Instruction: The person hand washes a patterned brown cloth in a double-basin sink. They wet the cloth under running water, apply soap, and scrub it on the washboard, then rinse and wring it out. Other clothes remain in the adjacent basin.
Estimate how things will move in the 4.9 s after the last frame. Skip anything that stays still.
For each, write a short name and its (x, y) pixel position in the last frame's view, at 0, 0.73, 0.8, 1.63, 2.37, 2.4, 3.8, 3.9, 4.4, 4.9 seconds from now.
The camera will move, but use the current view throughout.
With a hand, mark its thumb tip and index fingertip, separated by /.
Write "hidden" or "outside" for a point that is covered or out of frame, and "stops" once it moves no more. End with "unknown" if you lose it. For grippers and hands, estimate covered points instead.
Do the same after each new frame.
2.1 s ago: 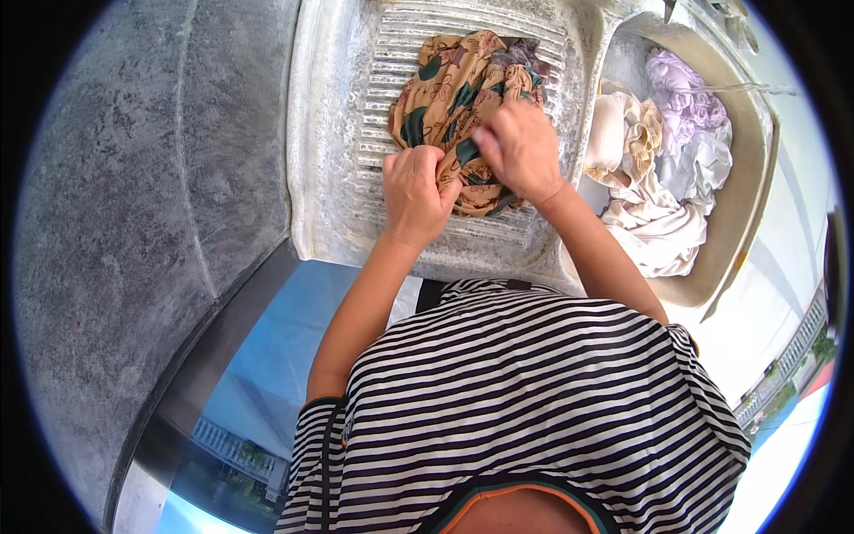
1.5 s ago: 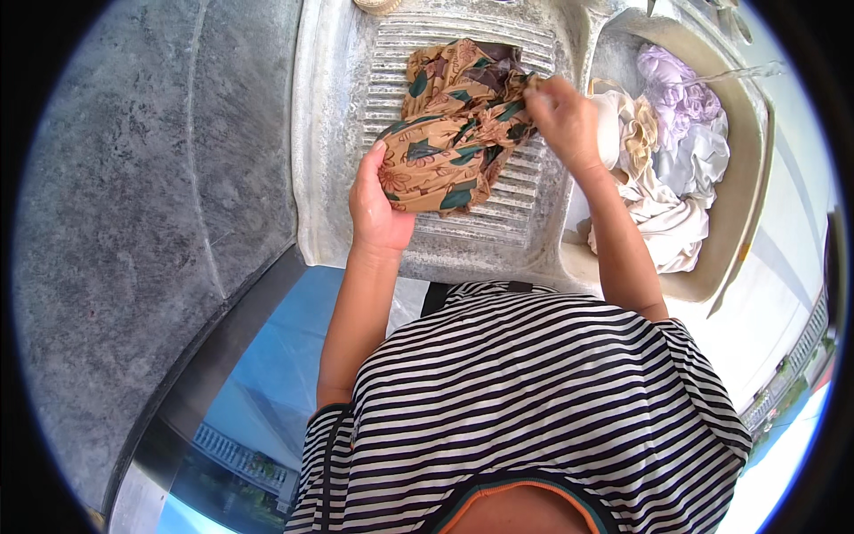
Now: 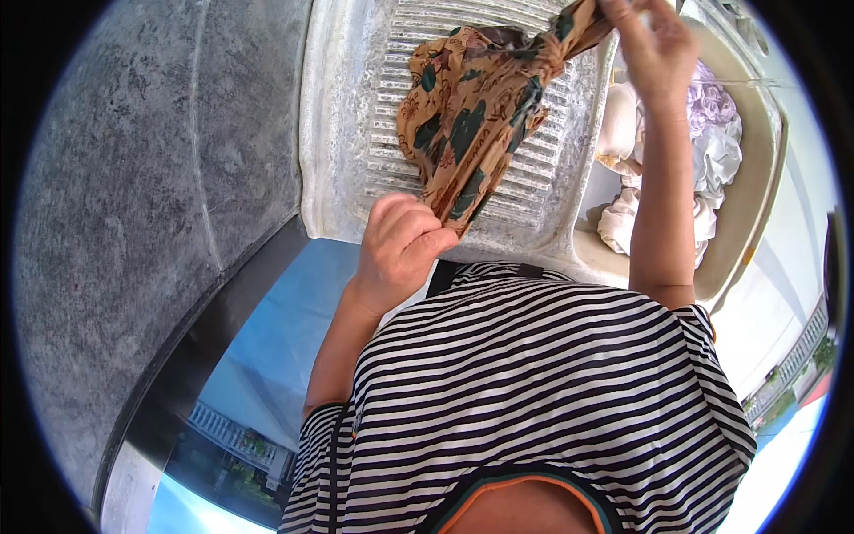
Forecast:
brown patterned cloth: (474, 117) (468, 108) (462, 116) (465, 96) (463, 78) (462, 78) (501, 109) (493, 76) (503, 92) (506, 108)
yellow soap bar: hidden hidden hidden (682, 28) outside stops
left hand: (448, 240)/(452, 237) (442, 219)/(439, 217) (444, 217)/(442, 215) (441, 215)/(438, 212) (476, 98)/(440, 42) (467, 84)/(439, 34) (518, 108)/(496, 96) (504, 75)/(489, 64) (521, 94)/(498, 81) (524, 116)/(503, 106)
right hand: (582, 3)/(597, 19) outside/(534, 4) (462, 34)/(494, 37) (702, 14)/(695, 15) (446, 32)/(466, 12) (451, 24)/(472, 13) (499, 121)/(506, 95) (504, 80)/(512, 65) (508, 98)/(516, 81) (509, 124)/(518, 103)

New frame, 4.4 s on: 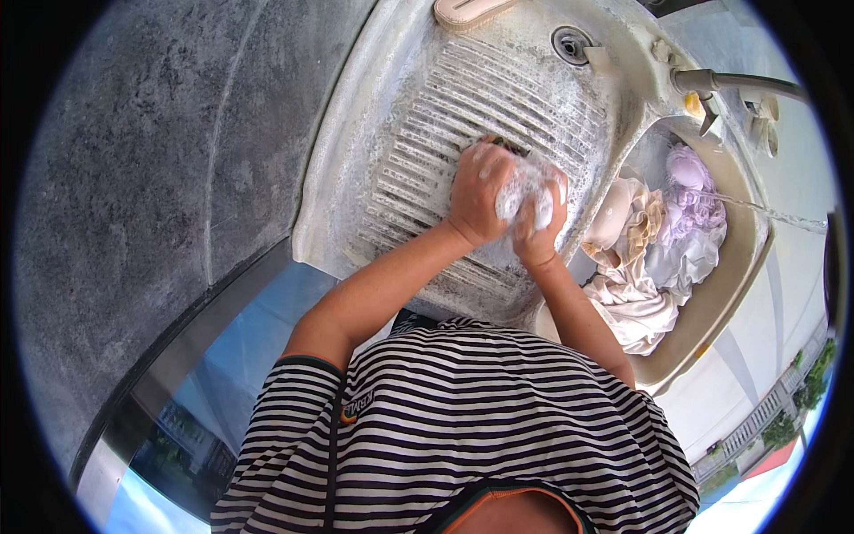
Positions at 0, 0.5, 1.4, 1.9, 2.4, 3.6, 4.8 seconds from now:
brown patterned cloth: (514, 171) (512, 187) (566, 272) (503, 236) (514, 240) (535, 250) (496, 208)
metal faucet handle: (709, 116) (709, 116) (709, 116) (709, 116) (709, 116) (709, 116) (691, 82)
left hand: (530, 178)/(513, 159) (526, 200)/(510, 185) (593, 253)/(587, 181) (488, 135)/(508, 139) (469, 127)/(493, 142) (456, 83)/(495, 109) (404, 151)/(412, 141)
right hand: (517, 178)/(528, 162) (510, 202)/(524, 184) (805, 302)/(797, 247) (459, 146)/(475, 152) (499, 173)/(511, 159) (359, 160)/(406, 153) (685, 88)/(695, 73)

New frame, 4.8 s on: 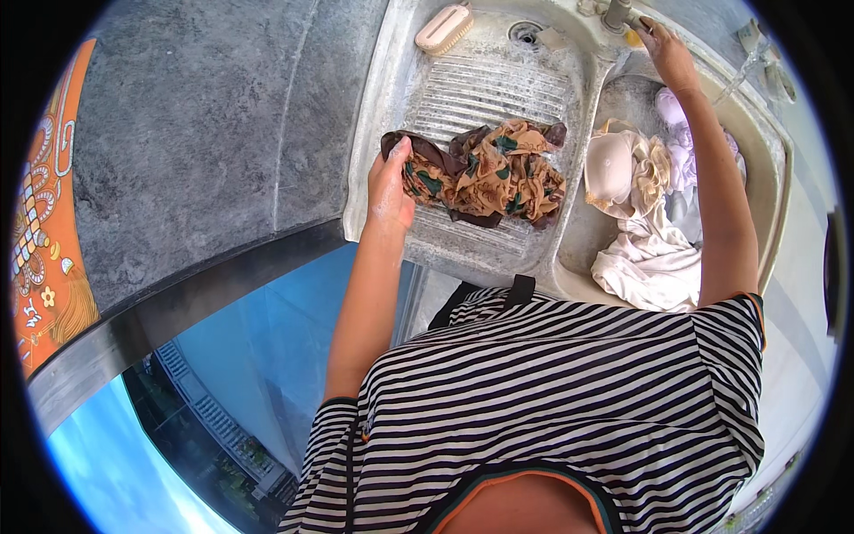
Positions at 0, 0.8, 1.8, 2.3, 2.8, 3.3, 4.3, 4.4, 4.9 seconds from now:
brown patterned cloth: (487, 170) (477, 150) (459, 210) (447, 149) (492, 188) (493, 162) (512, 169) (528, 152) (508, 147)
left hand: (403, 136)/(414, 133) (405, 146)/(429, 123) (355, 81)/(391, 100) (372, 97)/(427, 85) (434, 129)/(451, 145) (410, 85)/(428, 92) (453, 111)/(478, 113) (458, 117)/(481, 115) (444, 79)/(433, 78)
right hand: (641, 33)/(643, 16) (541, 22)/(508, 9) (398, 182)/(431, 159) (431, 120)/(437, 126) (382, 214)/(407, 209) (506, 159)/(507, 136) (420, 178)/(434, 171) (435, 150)/(446, 143) (524, 129)/(528, 125)

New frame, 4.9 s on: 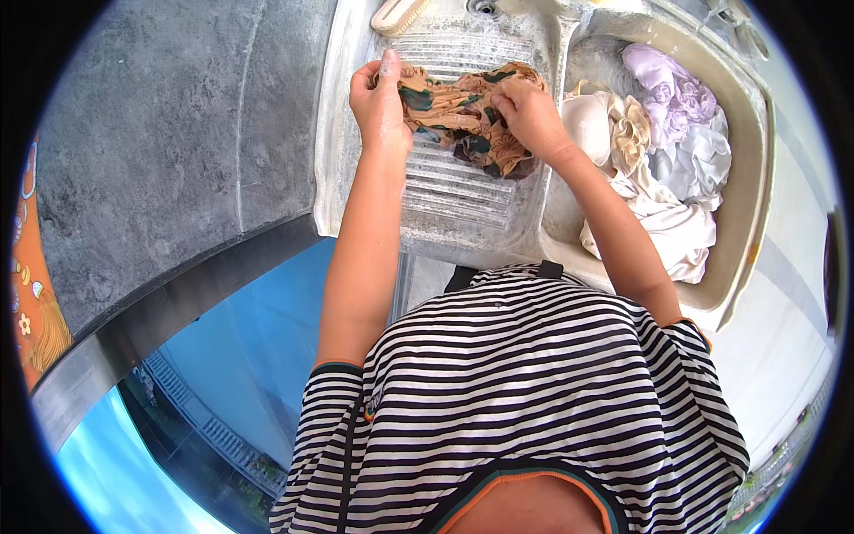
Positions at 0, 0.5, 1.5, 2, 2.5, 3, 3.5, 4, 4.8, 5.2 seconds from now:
brown patterned cloth: (474, 116) (436, 109) (469, 122) (486, 124) (469, 108) (499, 115) (484, 104) (491, 137) (470, 106) (478, 104)
left hand: (397, 53)/(388, 56) (324, 98)/(352, 64) (397, 64)/(405, 68) (466, 95)/(456, 61) (406, 59)/(422, 51) (408, 74)/(432, 81) (456, 104)/(442, 102) (411, 73)/(439, 73) (490, 128)/(466, 108) (442, 81)/(441, 82)
right hand: (488, 96)/(493, 92) (485, 74)/(498, 66) (464, 37)/(484, 30) (484, 59)/(487, 56) (488, 49)/(475, 41) (373, 113)/(402, 111) outside/(494, 19) (397, 57)/(420, 75) (505, 108)/(483, 98) outside/(460, 4)

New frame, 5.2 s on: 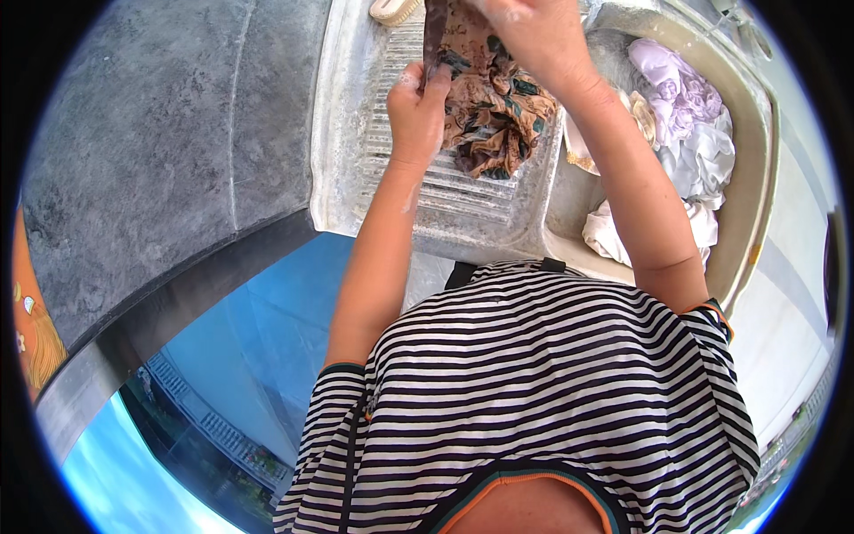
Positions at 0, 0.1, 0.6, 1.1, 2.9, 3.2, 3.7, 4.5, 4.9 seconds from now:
brown patterned cloth: (487, 96) (483, 83) (493, 129) (471, 127) (451, 75) (448, 107) (470, 110) (457, 75) (496, 96)
left hand: (449, 71)/(447, 72) (414, 64)/(423, 52) (431, 61)/(462, 61) (399, 46)/(424, 74) (400, 97)/(392, 78) (361, 75)/(389, 70) (388, 75)/(410, 80) (379, 76)/(391, 57) (400, 64)/(429, 60)
right hand: outside outside (403, 61)/(425, 75) (434, 119)/(470, 107) outside (363, 152)/(374, 143) (358, 161)/(373, 145) outside (373, 65)/(402, 64)

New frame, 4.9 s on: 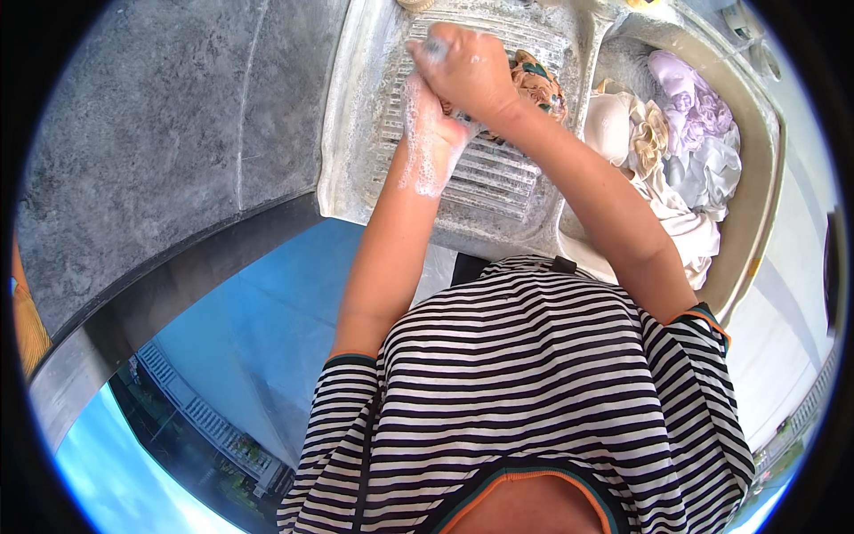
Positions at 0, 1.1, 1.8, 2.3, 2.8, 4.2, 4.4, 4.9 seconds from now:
brown patterned cloth: (523, 91) (493, 67) (497, 99) (479, 86) (462, 65) (493, 70) (492, 82) (479, 87)
left hand: (426, 49)/(456, 48) (401, 60)/(422, 49) (412, 58)/(428, 70) (420, 42)/(419, 56) (294, 34)/(331, 9) (469, 113)/(437, 115) (483, 131)/(436, 84) (463, 136)/(440, 90)
right hand: (402, 46)/(431, 49) outside (393, 118)/(404, 116) (458, 9)/(458, 6) unknown

